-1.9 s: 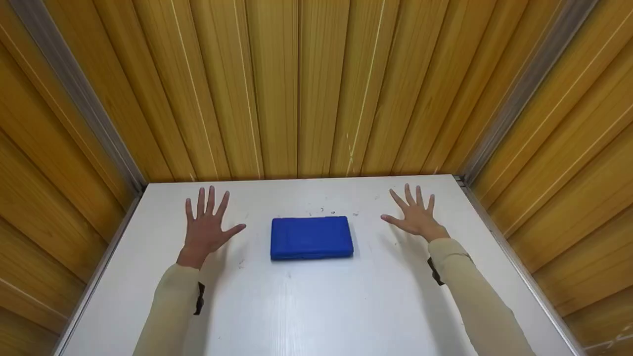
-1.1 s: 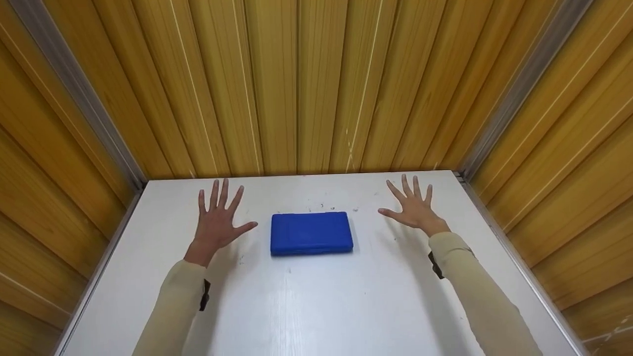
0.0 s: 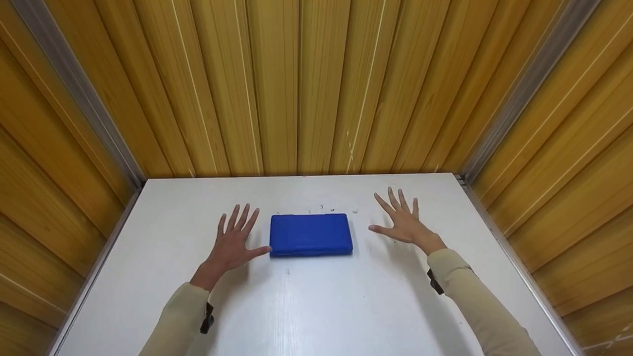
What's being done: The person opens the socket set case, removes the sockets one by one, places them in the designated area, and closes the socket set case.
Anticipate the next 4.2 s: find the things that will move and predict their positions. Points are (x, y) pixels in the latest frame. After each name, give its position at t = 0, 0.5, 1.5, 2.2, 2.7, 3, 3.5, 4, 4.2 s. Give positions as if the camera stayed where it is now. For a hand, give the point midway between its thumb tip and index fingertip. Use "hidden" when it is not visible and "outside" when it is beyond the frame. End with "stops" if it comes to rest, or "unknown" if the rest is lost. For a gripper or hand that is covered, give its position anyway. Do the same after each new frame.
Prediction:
left hand: (269, 232) (275, 246) (289, 241) (285, 242) (286, 239) (290, 240) stops
right hand: (378, 215) (354, 239) (343, 240) (343, 241) (343, 236) (344, 233) (347, 228) (344, 227) (337, 227)

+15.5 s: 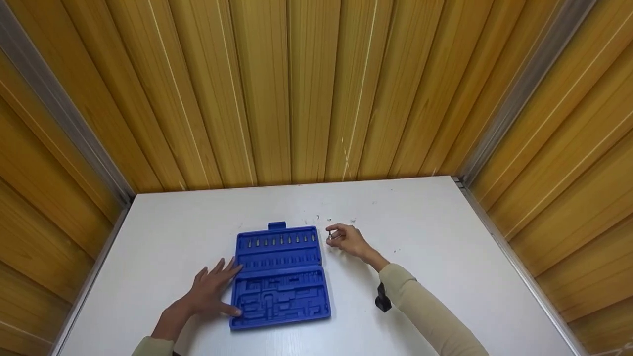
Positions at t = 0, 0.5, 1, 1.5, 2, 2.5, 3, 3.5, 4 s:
right hand: (332, 240) (336, 243) (335, 246) (335, 244) (317, 236) (268, 241) (256, 244) stops

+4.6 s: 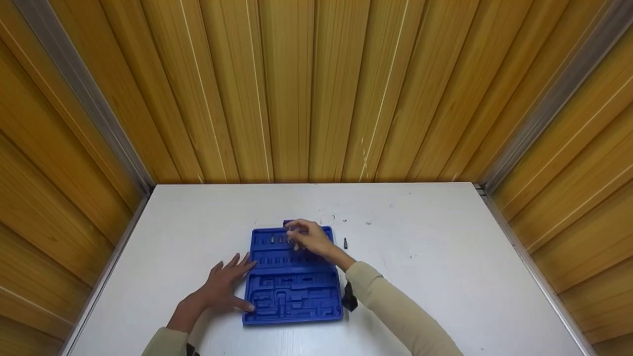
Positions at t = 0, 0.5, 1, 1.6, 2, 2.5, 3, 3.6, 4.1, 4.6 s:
small metal bit socket: hidden (322, 230) (340, 231) (352, 236) (356, 239) (352, 243) stops

